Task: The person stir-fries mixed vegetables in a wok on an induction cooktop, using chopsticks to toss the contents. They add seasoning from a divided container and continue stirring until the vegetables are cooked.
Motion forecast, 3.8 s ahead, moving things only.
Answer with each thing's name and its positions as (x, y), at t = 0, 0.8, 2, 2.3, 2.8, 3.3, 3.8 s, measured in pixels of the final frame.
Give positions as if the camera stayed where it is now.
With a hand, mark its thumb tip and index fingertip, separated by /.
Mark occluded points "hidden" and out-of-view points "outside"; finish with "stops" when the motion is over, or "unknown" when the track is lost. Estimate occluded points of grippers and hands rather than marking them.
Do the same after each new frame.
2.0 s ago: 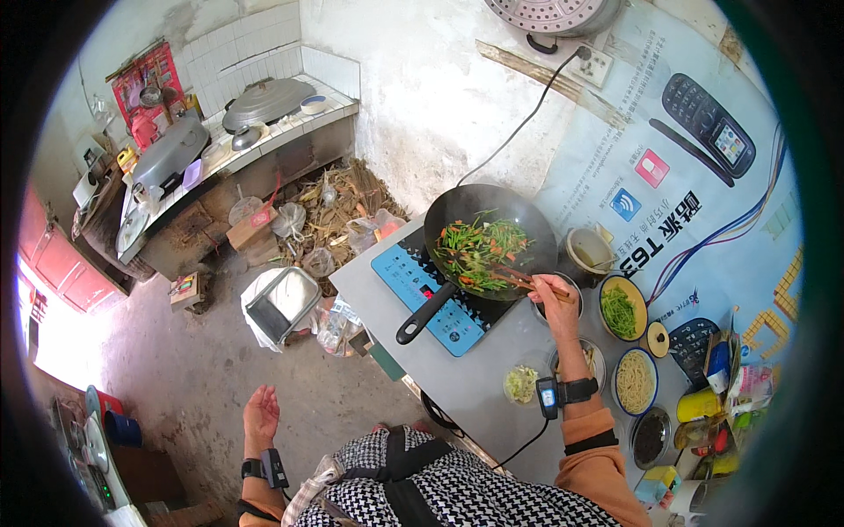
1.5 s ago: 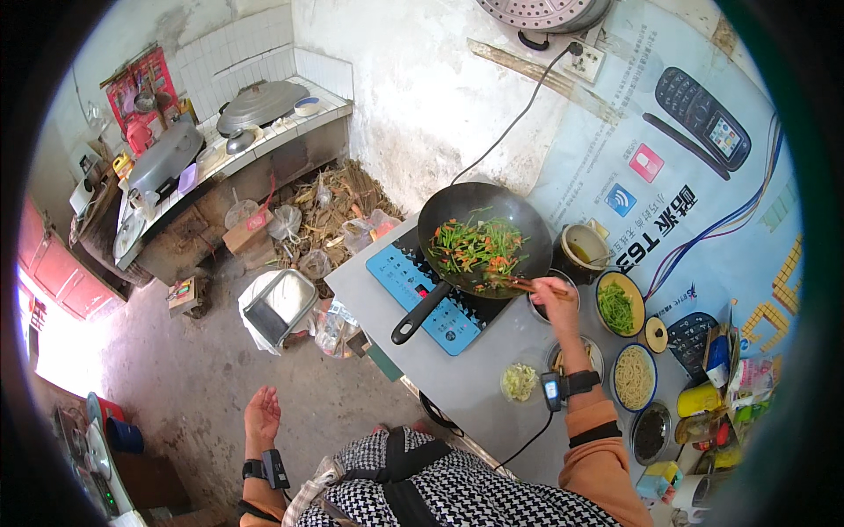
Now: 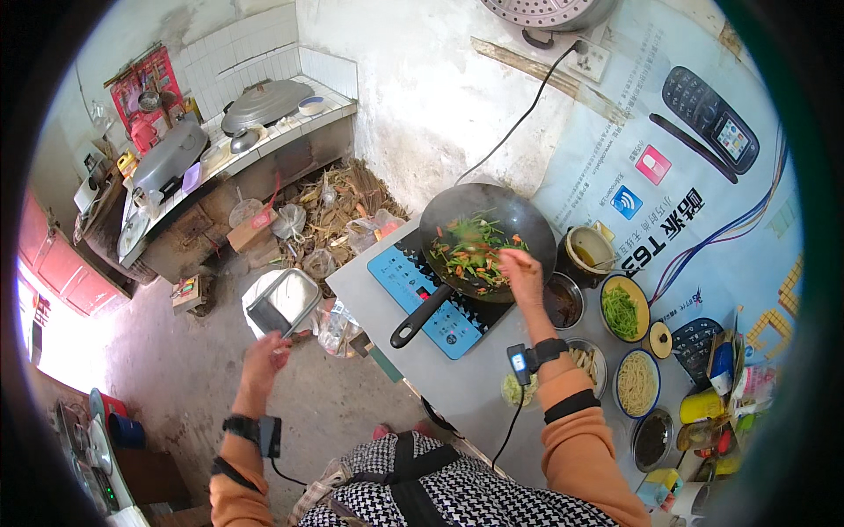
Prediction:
wooden chopsticks: (508, 256) (544, 244) (517, 241) (509, 240) (539, 254) (541, 286) (542, 292)
left hand: (272, 336)/(277, 332) (426, 315)/(428, 310) (400, 316)/(399, 308) (399, 315)/(398, 307) (395, 310)/(399, 307) (402, 353)/(407, 338) (430, 349)/(436, 325)
right hand: (507, 256)/(503, 252) (546, 241)/(542, 238) (522, 233)/(520, 233) (510, 234)/(508, 234) (533, 254)/(531, 251) (536, 286)/(532, 280) (537, 291)/(533, 284)

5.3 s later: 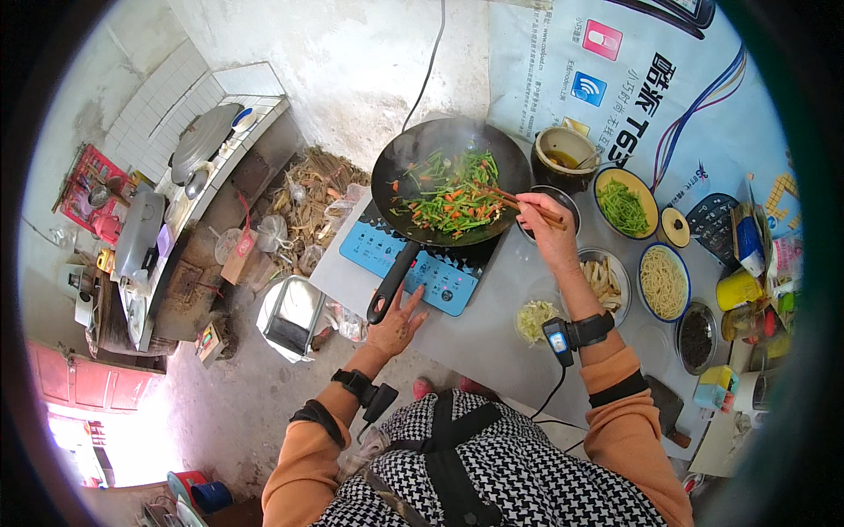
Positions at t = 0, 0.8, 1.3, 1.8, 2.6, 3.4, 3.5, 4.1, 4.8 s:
wooden chopsticks: (524, 207) (483, 207) (474, 211) (465, 186) (523, 204) (518, 201) (513, 202) (492, 192) (497, 176)
left hand: (423, 317)/(419, 289) (346, 280)/(355, 273) (397, 287)/(399, 270) (398, 286)/(399, 268) (400, 278)/(399, 264) (335, 305)/(349, 302) (335, 305)/(348, 302) (319, 310)/(331, 308) (320, 315)/(332, 312)
right hand: (523, 207)/(517, 201) (488, 210)/(482, 204) (479, 209)/(473, 205) (461, 185)/(456, 180) (523, 196)/(520, 195) (522, 192)/(520, 193) (513, 193)/(511, 194) (485, 184)/(483, 181) (491, 171)/(491, 170)

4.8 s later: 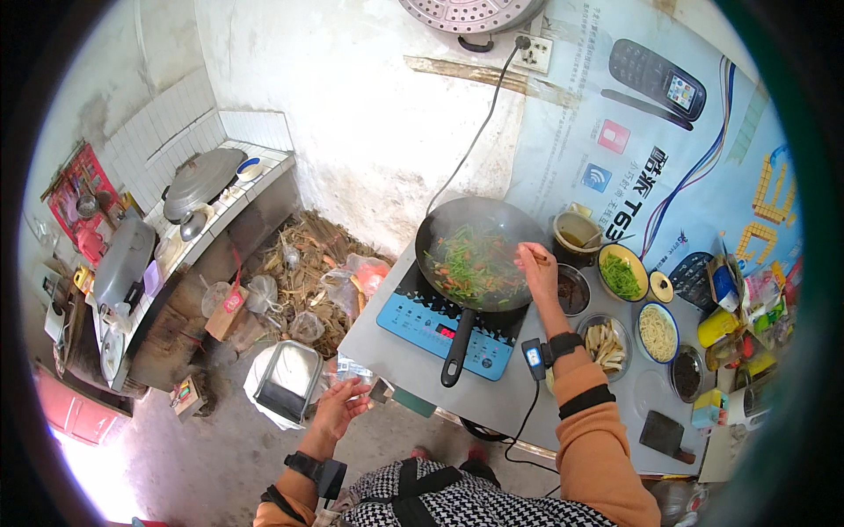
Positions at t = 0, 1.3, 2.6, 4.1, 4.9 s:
wooden chopsticks: (525, 256) (538, 286) (505, 272) (528, 279) (502, 263)
left hand: (348, 384)/(359, 381) (371, 391)/(376, 385) (369, 392)/(376, 387) (365, 387)/(373, 384) (357, 394)/(365, 390)
right hand: (521, 251)/(518, 249) (541, 281)/(532, 284) (504, 269)/(496, 267) (537, 275)/(533, 276) (505, 263)/(499, 263)

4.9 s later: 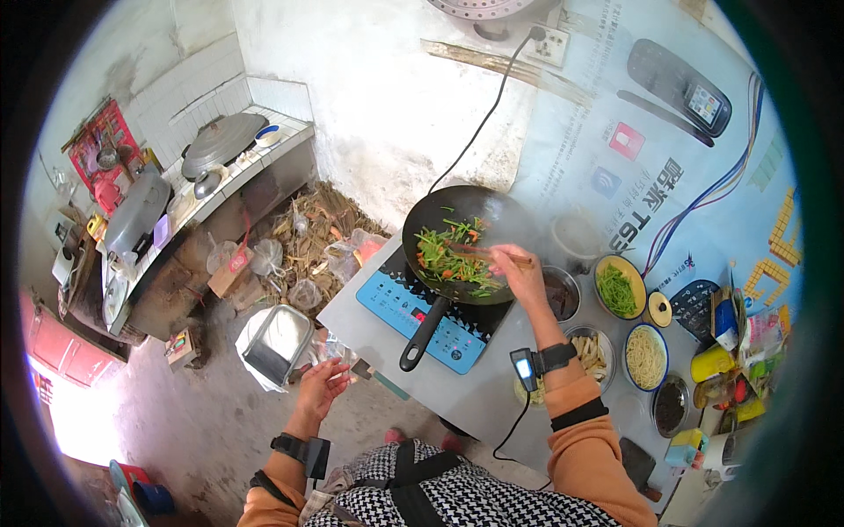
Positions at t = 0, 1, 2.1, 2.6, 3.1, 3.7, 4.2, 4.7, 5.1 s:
wooden chopsticks: (489, 256) (545, 283) (516, 265) (533, 253) (491, 243) (513, 272) (519, 279) (487, 280) (519, 265)
right hand: (492, 257)/(487, 256) (548, 274)/(544, 277) (519, 257)/(515, 254) (524, 247)/(521, 244) (490, 239)/(490, 237) (510, 267)/(505, 264) (515, 277)/(509, 275) (493, 276)/(487, 272) (517, 255)/(515, 253)

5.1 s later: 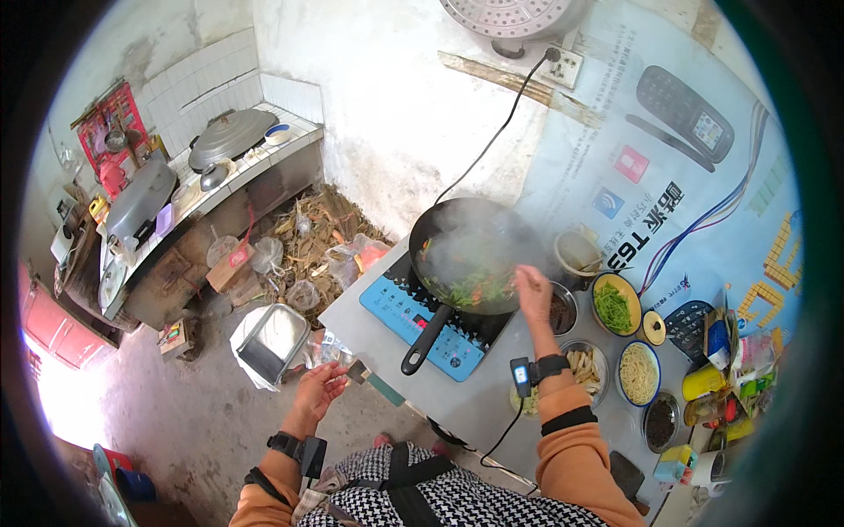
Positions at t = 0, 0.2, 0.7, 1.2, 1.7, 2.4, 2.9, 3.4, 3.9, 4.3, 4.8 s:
wooden chopsticks: (521, 278) (514, 266) (477, 286) (526, 301) (552, 295) (519, 288) (545, 289) (546, 295) (524, 309) stops
right hand: (519, 269)/(517, 266) (512, 260)/(509, 259) (486, 285)/(480, 284) (530, 295)/(525, 292) (556, 288)/(551, 287) (520, 288)/(514, 285) (552, 283)/(547, 281) (546, 291)/(542, 296) (535, 299)/(530, 305) (533, 293)/(528, 297) (528, 292)/(525, 294)

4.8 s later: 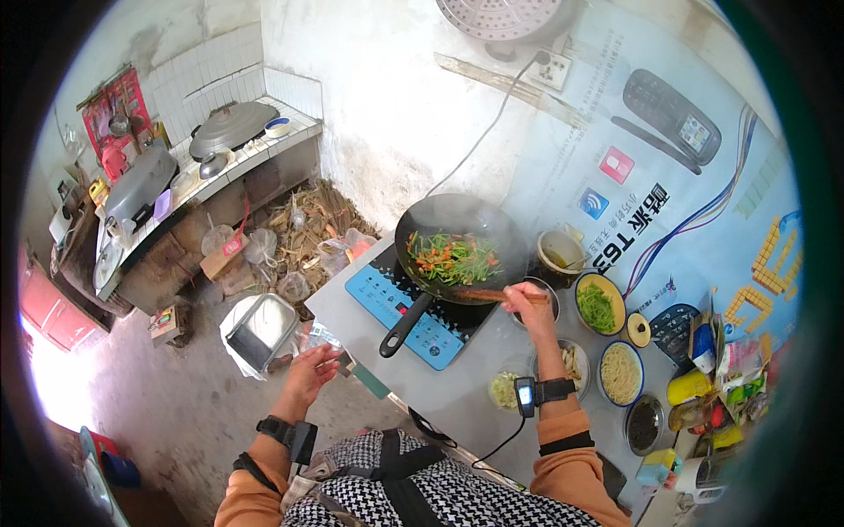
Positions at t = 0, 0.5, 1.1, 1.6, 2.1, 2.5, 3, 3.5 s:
wooden chopsticks: (505, 296) (505, 273) (478, 269) (477, 271) (488, 250) (478, 233) (463, 240) (468, 249)
right hand: (509, 286)/(506, 288) (513, 272)/(508, 273) (483, 267)/(479, 266) (481, 268)/(478, 266) (494, 248)/(491, 248) (474, 225)/(472, 228) (461, 227)/(460, 233) (462, 244)/(461, 246)

